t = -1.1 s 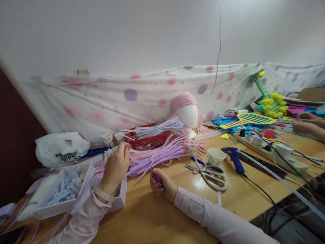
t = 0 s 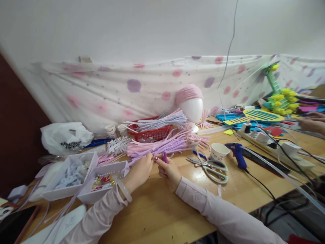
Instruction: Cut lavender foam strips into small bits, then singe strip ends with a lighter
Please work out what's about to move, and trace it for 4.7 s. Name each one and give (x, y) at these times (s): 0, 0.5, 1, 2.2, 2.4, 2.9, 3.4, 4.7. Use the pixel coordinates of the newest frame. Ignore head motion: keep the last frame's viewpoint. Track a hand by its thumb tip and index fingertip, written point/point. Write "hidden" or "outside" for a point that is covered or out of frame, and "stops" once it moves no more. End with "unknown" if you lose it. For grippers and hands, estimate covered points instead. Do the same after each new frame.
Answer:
purple lighter: (165, 159) (170, 155) (165, 157) (167, 156) (167, 155) (170, 152) (170, 152) (173, 150)
left hand: (152, 160)/(152, 163) (153, 161)/(153, 165) (156, 173)/(159, 182) (132, 162)/(128, 169) (130, 160)/(125, 169) (120, 162)/(124, 167) (141, 155)/(142, 160) (150, 157)/(153, 156)
right hand: (156, 158)/(156, 158) (161, 153)/(165, 156) (156, 158)/(158, 161) (158, 159)/(161, 162) (159, 158)/(162, 160) (162, 154)/(162, 155) (161, 154)/(163, 151) (167, 148)/(165, 148)

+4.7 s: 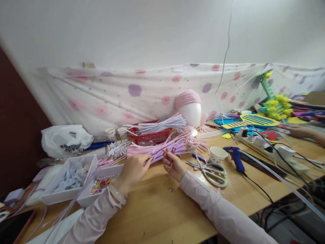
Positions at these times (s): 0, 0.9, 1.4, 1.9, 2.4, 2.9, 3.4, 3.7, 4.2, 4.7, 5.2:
left hand: (150, 159)/(153, 159) (151, 160)/(153, 160) (149, 159)/(152, 160) (149, 159)/(151, 160) (151, 161)/(154, 162) (151, 162)/(154, 163) (151, 162)/(153, 163) (152, 162)/(154, 164) (148, 159)/(151, 161) (151, 162)/(153, 164) (142, 155)/(145, 156)
right hand: (166, 151)/(164, 151) (162, 155)/(164, 157) (164, 153)/(166, 155) (164, 153)/(165, 155) (165, 153)/(168, 156) (164, 154)/(168, 156) (164, 153)/(167, 155) (165, 154)/(167, 155) (164, 155)/(167, 156) (164, 155)/(167, 157) (176, 142)/(173, 151)

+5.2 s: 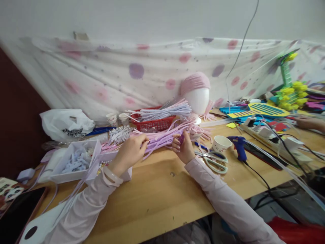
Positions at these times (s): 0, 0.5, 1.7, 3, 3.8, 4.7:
purple lighter: (181, 140) (173, 147) (170, 151) (171, 149) (172, 148) (176, 144)
left hand: (146, 143)/(149, 144) (150, 146)/(154, 146) (152, 145)/(155, 146) (156, 148)/(157, 150) (155, 147)/(157, 149) (153, 146)/(155, 148)
right hand: (181, 131)/(177, 140) (170, 139)/(173, 151) (168, 143)/(170, 154) (170, 142)/(171, 153) (171, 141)/(172, 152) (176, 137)/(176, 148)

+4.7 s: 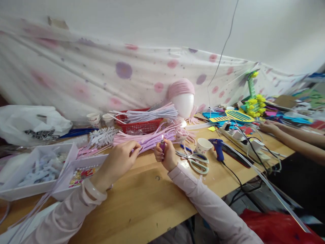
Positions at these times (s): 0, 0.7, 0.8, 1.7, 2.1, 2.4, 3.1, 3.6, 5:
purple lighter: (162, 146) (170, 142) (171, 141) (168, 141) (167, 144) (170, 141) (166, 144) (176, 138) (163, 205)
left hand: (138, 148)/(140, 150) (137, 148)/(140, 149) (137, 148)/(139, 149) (137, 147)/(138, 149) (134, 146)/(137, 148) (135, 147)/(137, 149) (136, 148)/(138, 149) (136, 148)/(138, 149) (143, 153)/(146, 154)
right hand: (162, 139)/(162, 150) (170, 135)/(170, 146) (172, 134)/(171, 145) (169, 135)/(169, 146) (167, 137)/(167, 148) (170, 135)/(170, 145) (166, 137)/(166, 148) (176, 132)/(175, 142) (176, 221)/(170, 221)

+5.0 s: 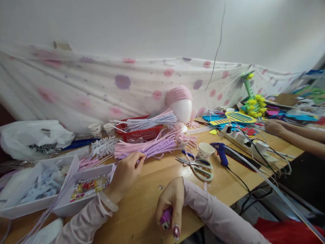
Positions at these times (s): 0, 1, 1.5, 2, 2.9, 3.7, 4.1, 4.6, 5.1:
purple lighter: (166, 218) (163, 158) (166, 157) (162, 158) (165, 155) (168, 153) (169, 155) (171, 164) (167, 174)
left hand: (144, 162)/(147, 163) (145, 161)/(142, 162) (154, 170)/(152, 172) (151, 170)/(151, 175) (154, 174)/(155, 178) (155, 173)/(153, 179) (156, 175)/(155, 180) (155, 174)/(154, 178) (158, 176)/(156, 181)
right hand: (180, 236)/(174, 235) (154, 157)/(151, 157) (155, 159)/(158, 161) (152, 161)/(152, 156) (156, 158)/(158, 155) (158, 157)/(161, 152) (159, 157)/(160, 152) (160, 167)/(165, 171) (159, 173)/(159, 177)

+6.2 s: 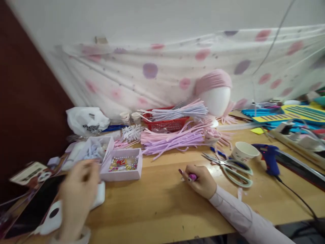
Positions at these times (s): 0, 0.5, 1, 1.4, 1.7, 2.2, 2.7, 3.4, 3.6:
purple lighter: (193, 177) (190, 180) (188, 181) (188, 182) (187, 182) (187, 182) (188, 182) (191, 178) (193, 166)
left hand: (102, 180)/(105, 177) (112, 168)/(112, 169) (100, 170)/(102, 168) (96, 169)/(96, 170) (92, 171)/(92, 174) (91, 172)/(91, 174) (91, 174)/(93, 175) (105, 171)/(109, 164) (150, 176)/(155, 171)
right hand: (182, 174)/(190, 182) (182, 175)/(189, 183) (180, 177)/(186, 184) (179, 178)/(186, 184) (179, 177)/(186, 185) (179, 178)/(186, 185) (180, 177)/(186, 185) (178, 175)/(183, 180) (182, 163)/(174, 162)

